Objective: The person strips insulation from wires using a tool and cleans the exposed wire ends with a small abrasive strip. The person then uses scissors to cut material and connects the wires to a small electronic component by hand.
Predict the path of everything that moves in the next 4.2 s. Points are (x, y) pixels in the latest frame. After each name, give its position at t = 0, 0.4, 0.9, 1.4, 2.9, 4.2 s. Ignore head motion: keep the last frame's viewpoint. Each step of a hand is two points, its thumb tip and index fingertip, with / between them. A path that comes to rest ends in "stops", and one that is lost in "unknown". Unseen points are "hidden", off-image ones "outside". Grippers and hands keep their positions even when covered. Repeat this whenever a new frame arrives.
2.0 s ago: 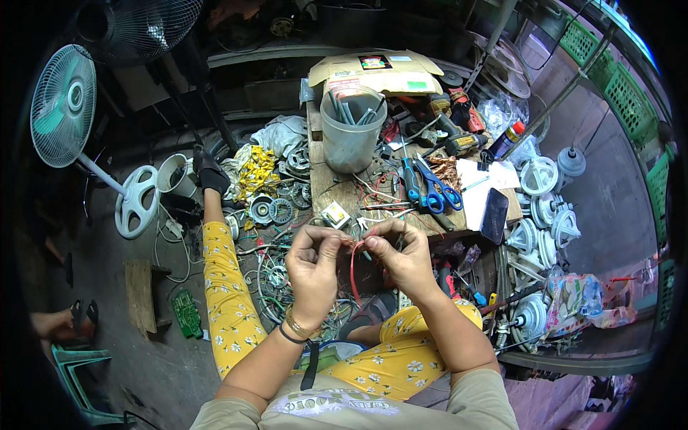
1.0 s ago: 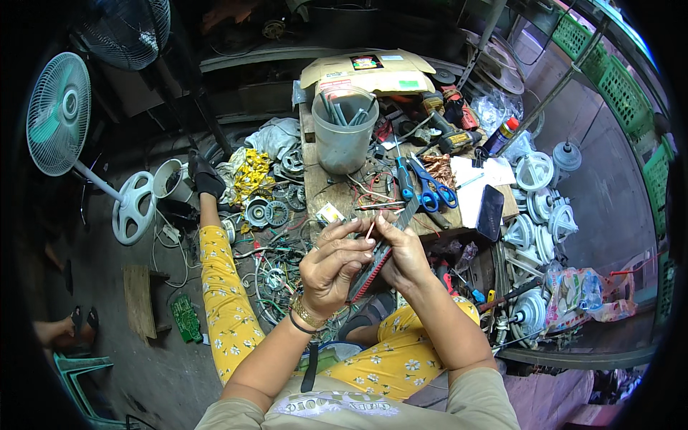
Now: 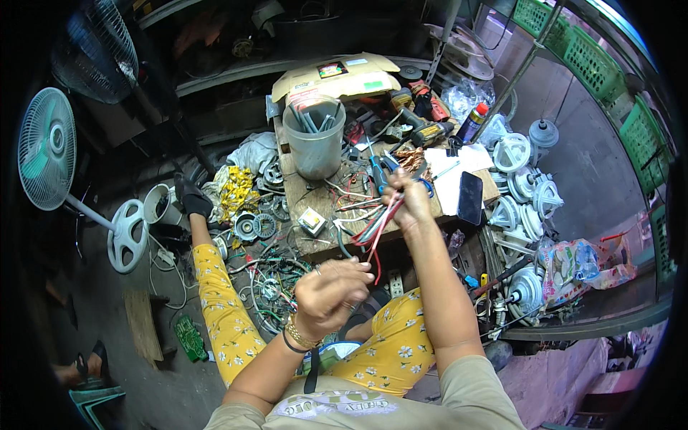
red utility knife: (385, 213) (362, 232) (343, 251) (396, 232) (339, 214) (339, 214)
red insulated wire: (376, 242) (343, 243) (321, 273) (377, 254) (374, 234) (374, 234)
bare copper strand: hidden hidden hidden hidden (278, 222) (294, 232)
left hand: (369, 290)/(361, 291) (287, 211)/(298, 236) (270, 225)/(275, 253) (108, 243)/(119, 271) (251, 220)/(265, 218) (282, 233)/(284, 233)
right hand: (400, 167)/(399, 177) (350, 201)/(354, 202) (328, 255)/(327, 246) (395, 216)/(394, 210) (294, 231)/(294, 226) (305, 235)/(305, 236)

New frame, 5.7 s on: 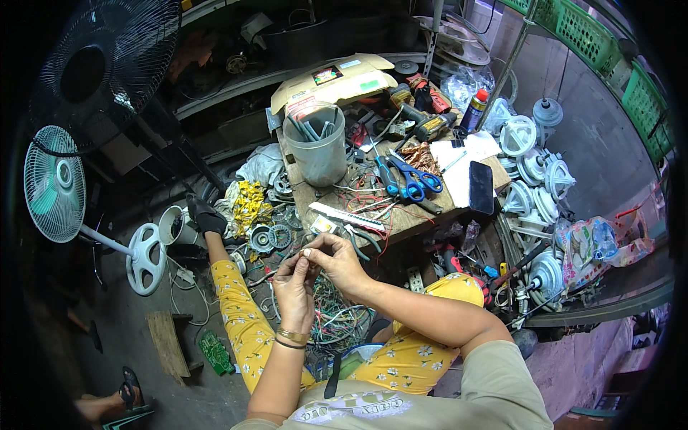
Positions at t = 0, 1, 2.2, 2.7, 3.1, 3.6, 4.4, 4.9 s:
bare copper strand: (301, 254) (302, 248) (315, 238) (414, 151) hidden hidden hidden hidden
left hand: (302, 260)/(303, 255) (293, 253)/(296, 249) (304, 235)/(311, 231) (300, 126)/(308, 120) (341, 200)/(329, 202) (339, 175)/(341, 179) (336, 190)/(328, 193) (324, 187)/(322, 197)
right hand: (306, 252)/(306, 251) (308, 248)/(315, 265) (322, 234)/(331, 256) (414, 152)/(407, 161) (363, 224)/(366, 208) (368, 202)/(373, 197) (369, 172)/(369, 170) (359, 196)/(348, 186)

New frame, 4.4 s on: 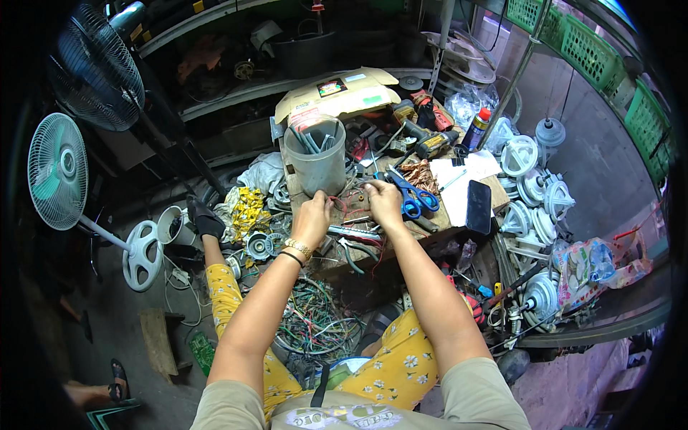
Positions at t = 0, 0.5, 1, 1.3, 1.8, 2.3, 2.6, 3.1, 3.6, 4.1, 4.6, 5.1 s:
blue-handled scissors: (414, 195) (414, 195) (414, 195) (414, 195) (414, 195) (414, 195) (414, 195) (414, 195) (414, 195) (414, 195) (404, 191) (424, 182)
red insulated wire: hidden hidden hidden hidden hidden hidden hidden (366, 186) (362, 181) (328, 208) (286, 241) (264, 226)
small dark electronic component: hidden hidden hidden hidden hidden hidden hidden hidden (348, 184) (300, 213) (306, 232) (273, 219)
left hand: (332, 203)/(324, 205) (321, 198)/(318, 208) (333, 189)/(331, 203) (356, 214)/(353, 226) (352, 203)/(346, 199) (357, 193)/(346, 188) (357, 193)/(350, 189) (344, 195)/(344, 189) (347, 194)/(352, 182) (294, 219)/(297, 207) (296, 238)/(300, 231) (262, 234)/(264, 231)
right hand: (366, 186)/(366, 184) (355, 210)/(345, 199) (346, 199)/(350, 191) (349, 203)/(345, 193) (361, 188)/(359, 188) (373, 182)/(372, 183) (376, 179)/(376, 183) (370, 179)/(364, 182) (362, 181)/(359, 179) (375, 216)/(376, 205) (416, 192)/(418, 185) (431, 192)/(430, 179)

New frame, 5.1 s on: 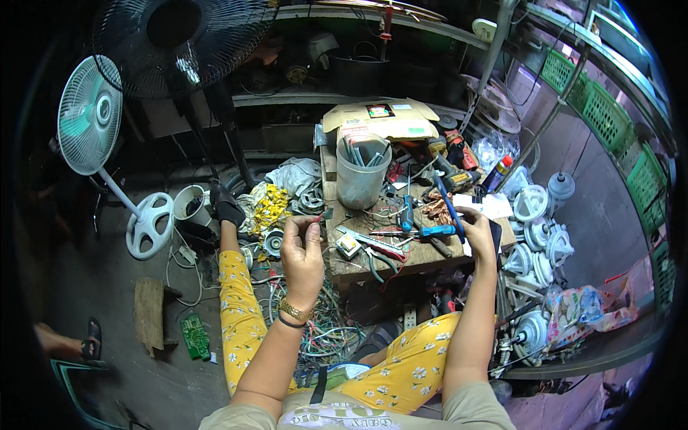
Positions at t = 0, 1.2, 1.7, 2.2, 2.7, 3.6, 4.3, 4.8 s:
blue-handled scissors: (451, 211) (354, 250) (351, 258) (367, 234) (409, 211) (408, 208) (338, 244) (334, 255)
red insulated wire: (318, 218) hidden (324, 225) (322, 259) (350, 256) (368, 259) (296, 238) hidden
left hand: (315, 224)/(317, 223) (333, 223)/(334, 216) (324, 232)/(324, 230) (308, 228)/(315, 221) (317, 230)/(328, 228) (356, 259)/(358, 257) (308, 236)/(311, 236) (294, 252)/(298, 251)
right hand: (455, 221)/(455, 210) (341, 275)/(343, 239) (340, 283)/(341, 257) (343, 263)/(348, 244) (385, 239)/(389, 222) (369, 246)/(378, 221) (347, 279)/(355, 239) (359, 281)/(349, 249)

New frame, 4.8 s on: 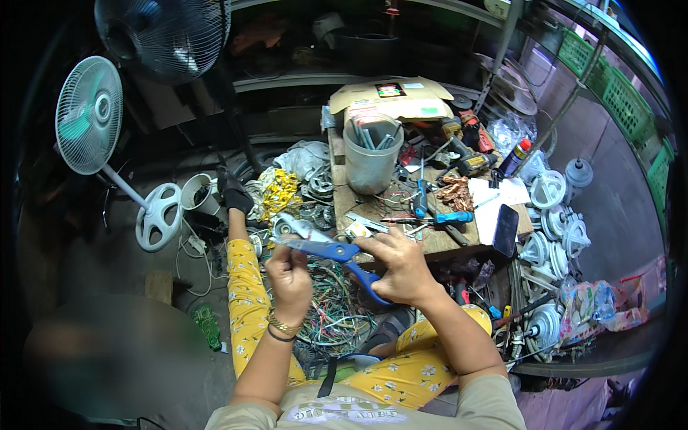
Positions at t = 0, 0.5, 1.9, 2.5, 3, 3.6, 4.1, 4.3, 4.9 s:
red utility knife: (373, 225) (373, 225) (373, 225) (373, 225) (373, 225) (373, 225) (380, 225) (398, 213) (389, 226)
blue-handled scissors: (339, 253) (419, 183) (449, 202) stops
red insulated wire: hidden hidden (340, 295) (344, 265) (363, 254) (359, 248) (340, 247) (338, 245) (358, 244)
left hand: (299, 245)/(304, 243) (282, 239)/(292, 237) (339, 285)/(336, 282) (335, 269)/(341, 264) (353, 263)/(356, 254) (349, 258)/(353, 252) (339, 255)/(341, 247) (336, 253)/(337, 248) (345, 252)/(346, 249)
right hand: (369, 275)/(358, 241) (427, 213)/(433, 188) (344, 266)/(342, 269) (354, 252)/(354, 253) (373, 232)/(373, 242) (370, 216)/(371, 227) (390, 230)/(393, 221) (397, 219)/(402, 210) (372, 220)/(373, 226)

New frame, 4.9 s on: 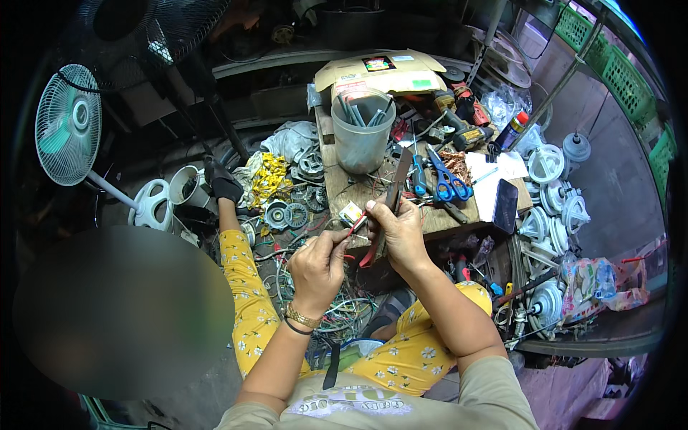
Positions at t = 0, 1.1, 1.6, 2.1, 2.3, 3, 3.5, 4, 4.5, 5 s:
red utility knife: (387, 213) (348, 238) (348, 241) (350, 242) (351, 243) (348, 246) (350, 243) (355, 236) stops
red insulated wire: (353, 230) (348, 222) (350, 225) (352, 226) (353, 228) (353, 230) (352, 230) (354, 232) (337, 232) (358, 228)
left hand: (339, 240)/(340, 237) (330, 242)/(325, 243) (330, 246)/(327, 246) (331, 247)/(329, 243) (329, 243)/(327, 244) (329, 247)/(325, 250) (330, 250)/(331, 250) (334, 252)/(335, 250) (325, 248)/(327, 245) (337, 253)/(338, 250)
right hand: (366, 204)/(368, 210) (345, 242)/(342, 224) (347, 244)/(345, 229) (350, 248)/(346, 230) (349, 247)/(347, 230) (349, 252)/(345, 233) (351, 247)/(347, 235) (359, 237)/(355, 225) (362, 233)/(358, 210) (360, 242)/(358, 225)

